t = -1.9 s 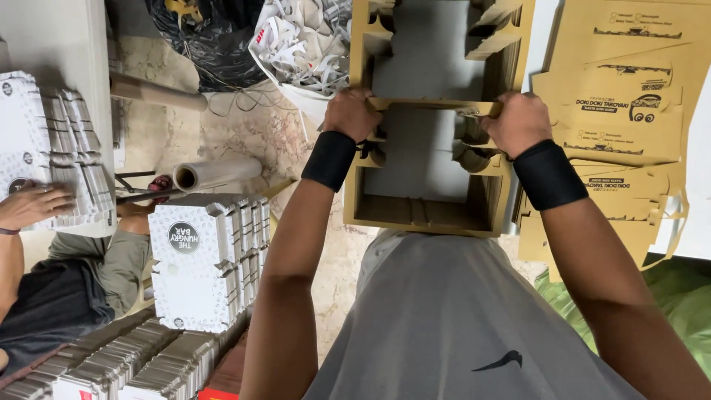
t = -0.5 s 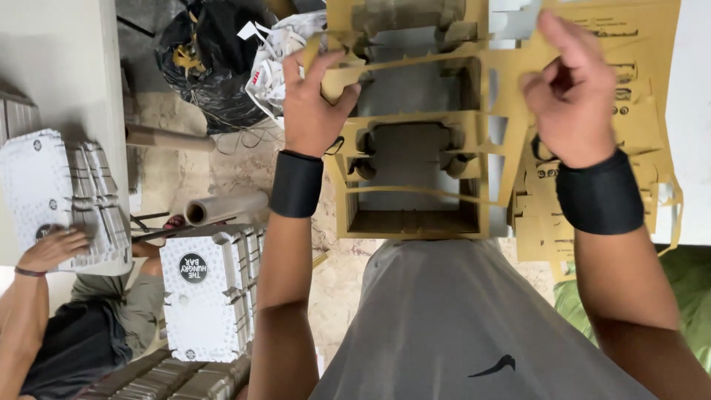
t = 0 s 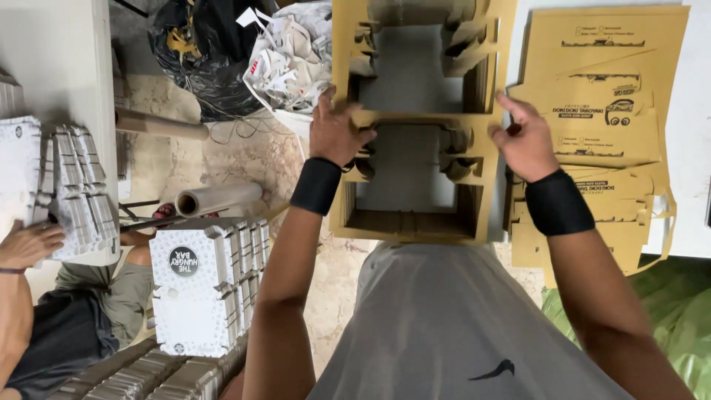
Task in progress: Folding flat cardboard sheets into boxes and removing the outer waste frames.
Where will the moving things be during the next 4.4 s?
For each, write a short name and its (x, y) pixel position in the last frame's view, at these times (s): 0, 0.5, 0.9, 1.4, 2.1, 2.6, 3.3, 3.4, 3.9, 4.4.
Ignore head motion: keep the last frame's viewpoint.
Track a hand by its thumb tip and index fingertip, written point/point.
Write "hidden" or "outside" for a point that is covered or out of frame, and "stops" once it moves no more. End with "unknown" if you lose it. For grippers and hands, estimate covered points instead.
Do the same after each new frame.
brown cardboard waste frame with two openings: (418, 117) (414, 118) (418, 117) (432, 117) stops
thin torn cardboard waste strip: (668, 206) (668, 206) (668, 206) (668, 206) (680, 238) (638, 222) (619, 282) (615, 282) (598, 269) (589, 265)
small bunch of printed brown box blanks: (594, 131) (594, 131) (594, 131) (594, 131) (594, 131) (594, 131) (594, 131) (594, 131) (647, 201) (681, 205)
left hand: (372, 131)/(358, 105) (361, 130)/(352, 113) (360, 129)/(354, 116) (408, 164)/(388, 128) (555, 247)/(548, 230) (564, 248)/(546, 228) (571, 305)/(578, 290) (567, 304)/(573, 291) (560, 291)/(564, 280) (557, 287)/(567, 270)
right hand: (493, 126)/(500, 91) (482, 130)/(486, 101) (465, 126)/(471, 109) (569, 229)/(575, 217) (676, 192)/(675, 191) (692, 220)/(699, 222) (653, 216)/(655, 200) (646, 217)/(647, 202) (652, 205)/(639, 201) (676, 211)/(669, 208)

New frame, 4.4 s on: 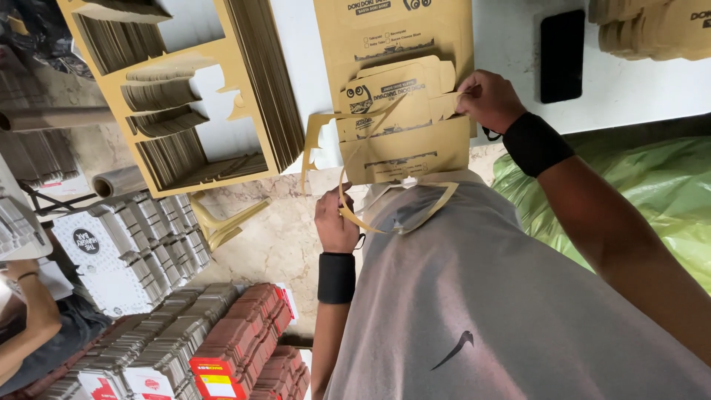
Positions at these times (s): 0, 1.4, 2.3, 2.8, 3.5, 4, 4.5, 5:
thin torn cardboard waste strip: (347, 178) (348, 186) (480, 290) (589, 375) outside outside outside hidden
small bunch of printed brown box blanks: (398, 98) (683, 196) outside outside outside stops
green plastic waste bag: (655, 200) (655, 200) (655, 200) (655, 200) (655, 200) outside outside outside
left hand: (343, 204)/(350, 185) (355, 192)/(358, 195) unknown
right hand: (464, 100)/(461, 97) outside unknown

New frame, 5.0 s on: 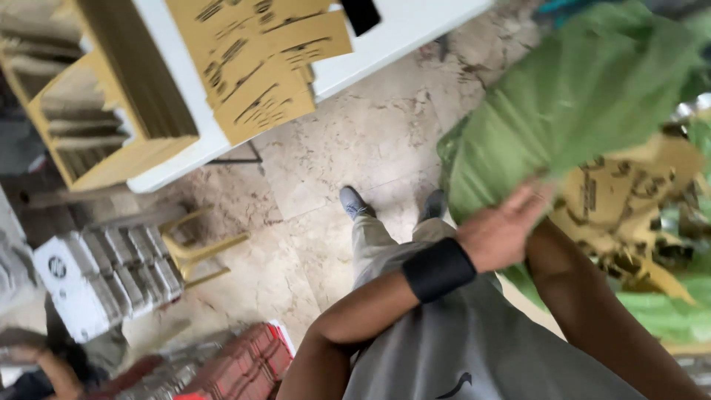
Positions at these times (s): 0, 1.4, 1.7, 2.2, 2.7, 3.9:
bundle of printed brown box blanks: (261, 89) (261, 89) (261, 89) (261, 89) (258, 65) (250, 85)
green plastic waste bag: (589, 156) (381, 184) (381, 184) (381, 184) (381, 184) hidden
left hand: (514, 240)/(546, 186) (282, 227)/(287, 222) (239, 208)/(235, 207) (268, 144)/(277, 162) (270, 119)/(274, 140) (259, 120)/(269, 130)

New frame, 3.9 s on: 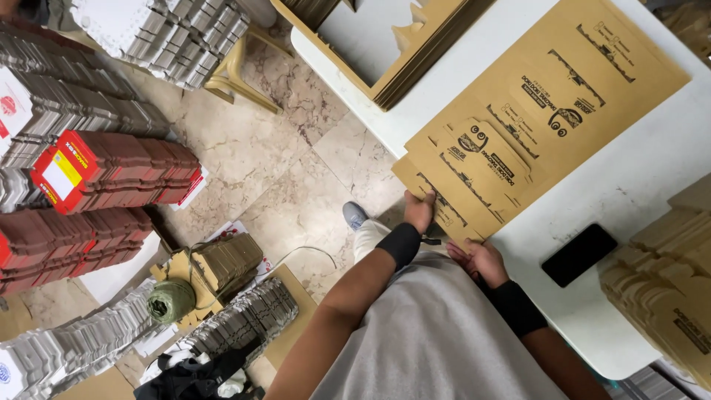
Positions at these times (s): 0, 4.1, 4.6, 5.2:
bundle of printed brown box blanks: (467, 180) (424, 195) (457, 214) (528, 222)
left hand: (429, 183)/(420, 187) (374, 202)/(382, 179) (406, 219)/(424, 208) (458, 220)/(478, 189)

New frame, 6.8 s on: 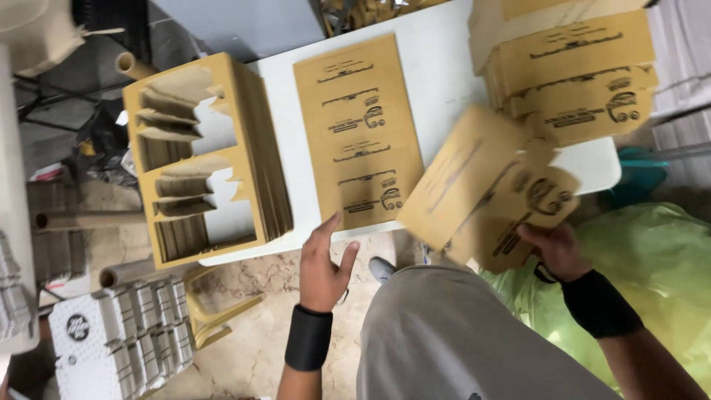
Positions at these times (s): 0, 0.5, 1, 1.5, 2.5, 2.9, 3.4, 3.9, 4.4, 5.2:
bundle of printed brown box blanks: (491, 191) (611, 80) (568, 73) (543, 90) stops
left hand: (358, 244)/(341, 216) (361, 265)/(350, 244) (350, 270)/(348, 256) (344, 252)/(336, 241) (333, 228)/(331, 230) (334, 229)/(328, 232) (331, 217)/(324, 221) (328, 217)/(321, 207) (330, 218)/(329, 213) (329, 215)/(318, 207)
right hand: (520, 226)/(521, 214) (612, 129)/(589, 128) (606, 104)/(585, 124) (466, 225)/(469, 229) (420, 209)/(436, 202) (423, 207)/(438, 200) (418, 204)/(433, 194) (413, 202)/(429, 192) (414, 198)/(430, 190) (420, 199)/(434, 189)

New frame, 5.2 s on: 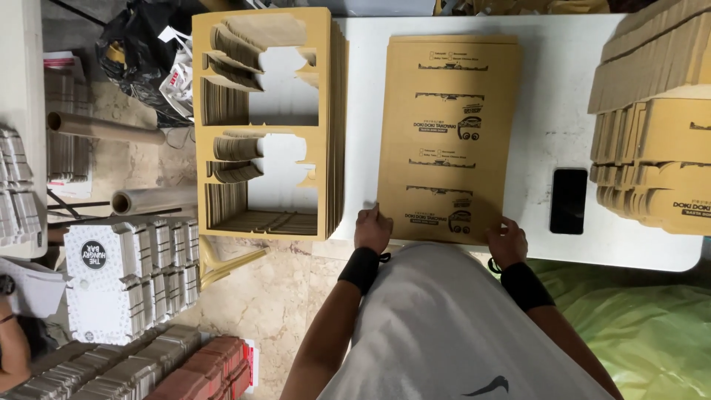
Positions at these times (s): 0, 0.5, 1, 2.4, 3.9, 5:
left hand: (389, 220)/(377, 206) (383, 229)/(361, 223) (389, 237)/(366, 232) (379, 243)/(374, 239) (392, 249)/(373, 226) (379, 228)/(374, 222)
right hand: (488, 229)/(502, 220) (504, 185)/(514, 173) (519, 56)/(517, 45) (522, 66)/(523, 56) (496, 50)/(491, 46) (489, 229)/(502, 214)

